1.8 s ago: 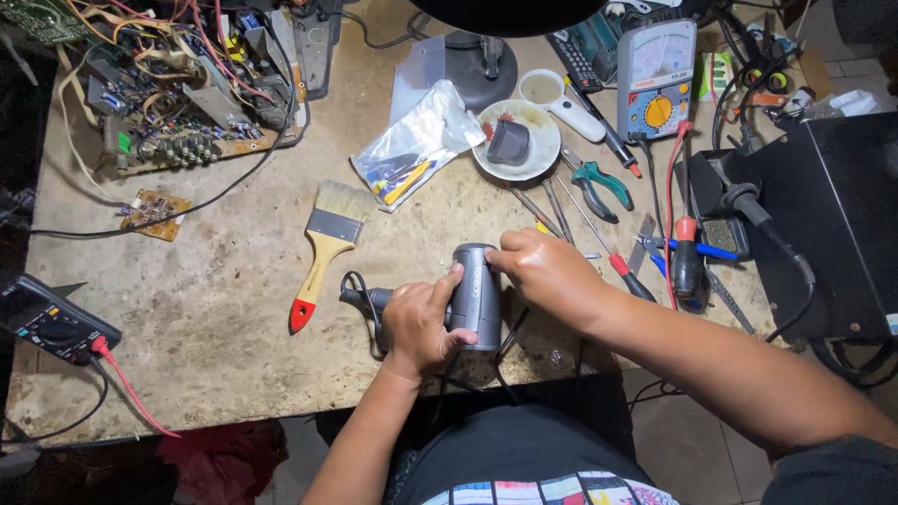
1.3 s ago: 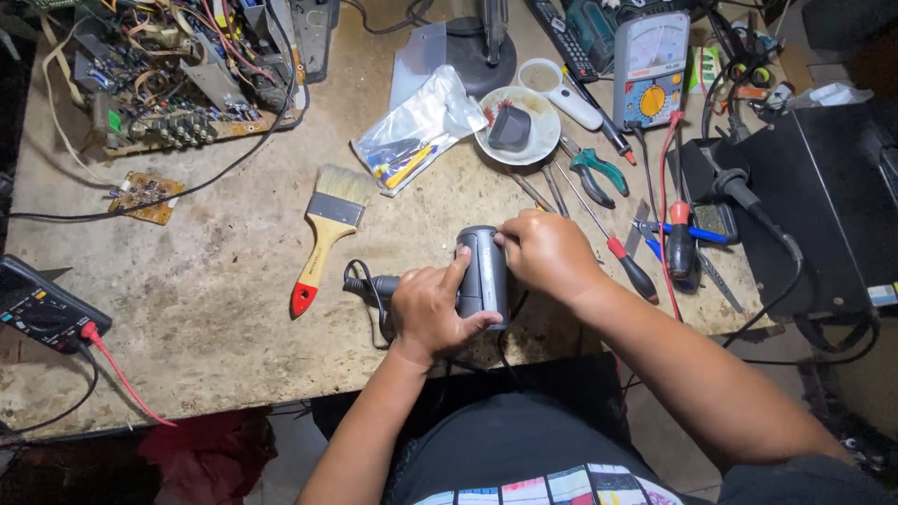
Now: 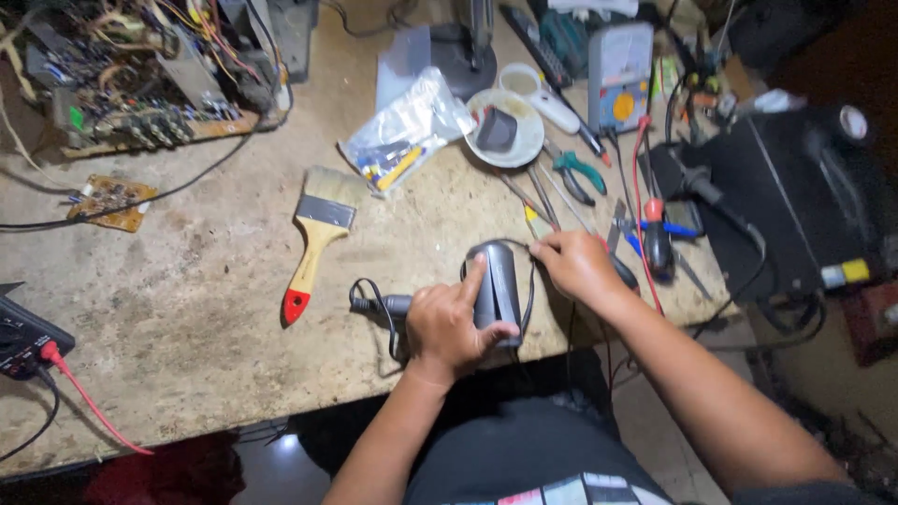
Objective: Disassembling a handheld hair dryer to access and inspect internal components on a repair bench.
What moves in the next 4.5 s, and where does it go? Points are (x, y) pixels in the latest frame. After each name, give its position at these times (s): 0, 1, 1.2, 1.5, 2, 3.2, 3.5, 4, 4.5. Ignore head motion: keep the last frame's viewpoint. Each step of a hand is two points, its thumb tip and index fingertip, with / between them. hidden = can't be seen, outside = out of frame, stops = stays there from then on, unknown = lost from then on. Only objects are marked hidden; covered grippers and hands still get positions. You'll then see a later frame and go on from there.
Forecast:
gray handheld hair dryer: (494, 295) (491, 298) (491, 298) (492, 300) (493, 300) (512, 290) (517, 292) (510, 281) (482, 263)
thin metal pry tool: hidden hidden hidden hidden hidden hidden hidden (577, 246) (535, 205)
left hand: (518, 338)/(482, 262) (512, 327)/(476, 263) (513, 330)/(478, 264) (516, 330)/(478, 264) (520, 336)/(480, 268) (521, 303)/(478, 266) (531, 317)/(482, 269) (540, 332)/(484, 266) (499, 251)/(448, 226)
right hand: (535, 252)/(535, 253) (517, 264)/(515, 269) (514, 266)/(514, 270) (512, 261)/(511, 259) (526, 262)/(518, 258) (530, 264)/(516, 251) (547, 278)/(541, 262) (509, 326)/(505, 299) (506, 317)/(514, 257)

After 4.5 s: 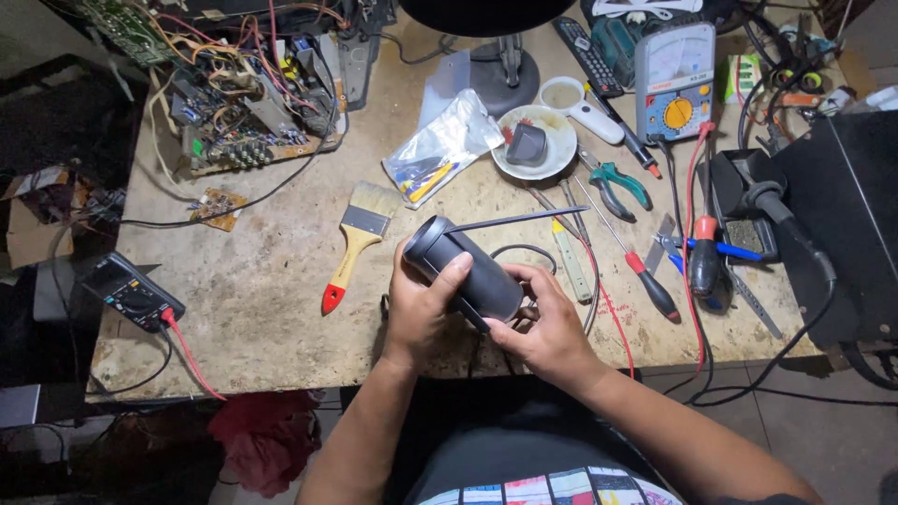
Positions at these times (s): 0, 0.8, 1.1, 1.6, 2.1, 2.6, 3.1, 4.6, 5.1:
gray handheld hair dryer: (464, 272) (472, 245) (476, 245) (477, 246) (485, 244) (485, 261) (480, 254) (448, 254) (453, 255)
thin metal pry tool: (519, 217) (514, 174) (516, 175) (519, 178) (498, 156) (502, 182) (479, 171) (451, 173) (460, 177)
left hand: (470, 262)/(435, 236) (471, 222)/(442, 229) (475, 219)/(447, 227) (475, 220)/(447, 226) (455, 187)/(481, 209) (474, 218)/(503, 238) (461, 219)/(478, 236) (418, 232)/(466, 263) (411, 233)/(474, 264)
right hand: (486, 324)/(505, 267) (484, 283)/(502, 244) (487, 283)/(501, 242) (487, 285)/(508, 246) (481, 284)/(525, 219) (467, 288)/(497, 225) (457, 263)/(487, 219) (516, 302)/(519, 303) (516, 287)/(519, 270)

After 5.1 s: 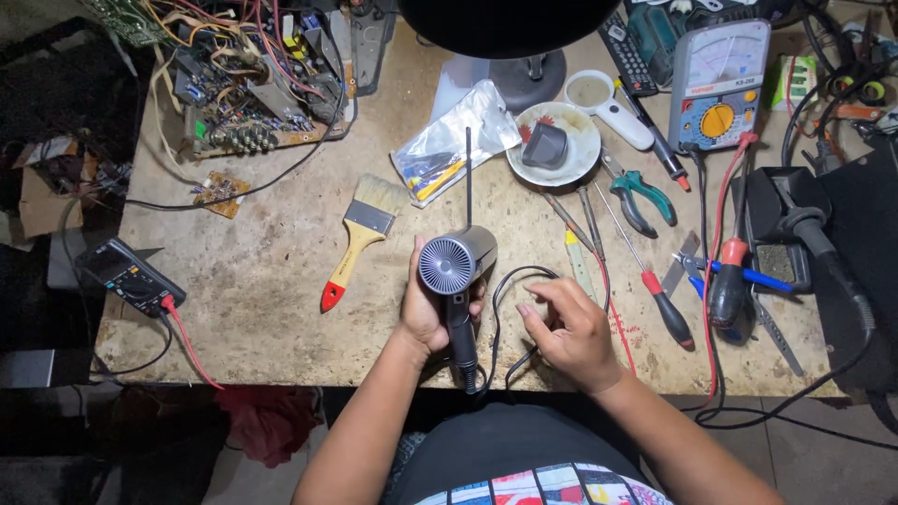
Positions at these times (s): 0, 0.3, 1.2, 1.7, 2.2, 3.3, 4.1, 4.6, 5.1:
gray handheld hair dryer: (456, 261) (457, 270) (487, 266) (487, 268) (478, 271) (514, 274) (537, 278) stops
thin metal pry tool: (469, 178) (485, 187) (502, 182) (486, 185) (462, 189) (517, 196) (529, 197) stops
left hand: (413, 235)/(478, 272) (413, 242)/(486, 272) (465, 271)/(468, 250) (443, 268)/(450, 249) (410, 279)/(424, 263) (472, 266)/(473, 253) (506, 275)/(514, 255) (510, 274)/(517, 254) (502, 273)/(508, 256)
right hand: (520, 303)/(525, 286) (488, 284)/(491, 267) (505, 275)/(517, 265) (504, 278)/(510, 264) (506, 277)/(513, 258) (512, 307)/(537, 254) (531, 309)/(564, 249) stops

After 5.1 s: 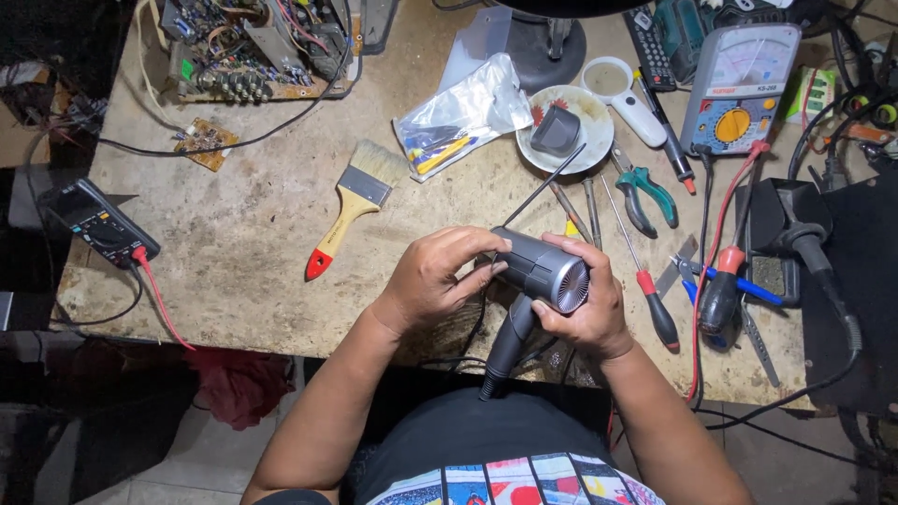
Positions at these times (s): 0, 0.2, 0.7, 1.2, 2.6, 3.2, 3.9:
gray handheld hair dryer: (537, 268) (538, 268) (539, 270) (544, 270) (545, 257) (542, 258) (494, 250)
thin metal pry tool: (544, 185) (544, 186) (545, 186) (543, 186) (544, 189) (539, 186) (492, 168)
left hand: (503, 264)/(511, 247) (505, 264)/(513, 247) (508, 265)/(515, 248) (521, 267)/(530, 247) (502, 281)/(504, 226) (500, 277)/(502, 227) (488, 256)/(475, 218)
right hand: (528, 303)/(564, 243) (527, 304)/(564, 243) (532, 304)/(565, 243) (547, 309)/(572, 242) (573, 292)/(589, 221) (572, 294)/(584, 220) (511, 314)/(538, 231)

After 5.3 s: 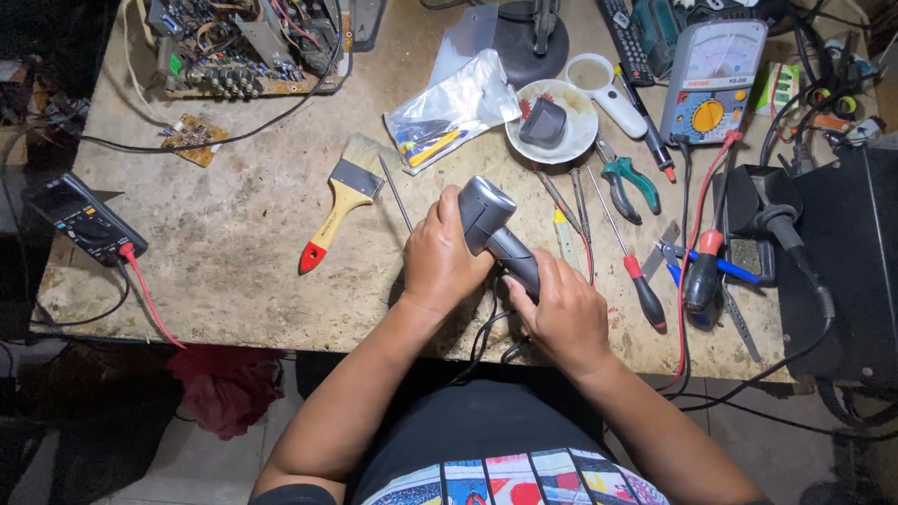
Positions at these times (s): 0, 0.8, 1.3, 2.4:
gray handheld hair dryer: (480, 224) (477, 230) (483, 236) (471, 246)
thin metal pry tool: (396, 194) (396, 218) (405, 227) (384, 271)
left hand: (478, 251)/(458, 189) (492, 264)/(458, 197) (497, 271)/(463, 205) (500, 282)/(429, 207)
right hand: (510, 284)/(533, 252) (518, 284)/(513, 284) (524, 290)/(522, 282) (518, 274)/(518, 254)

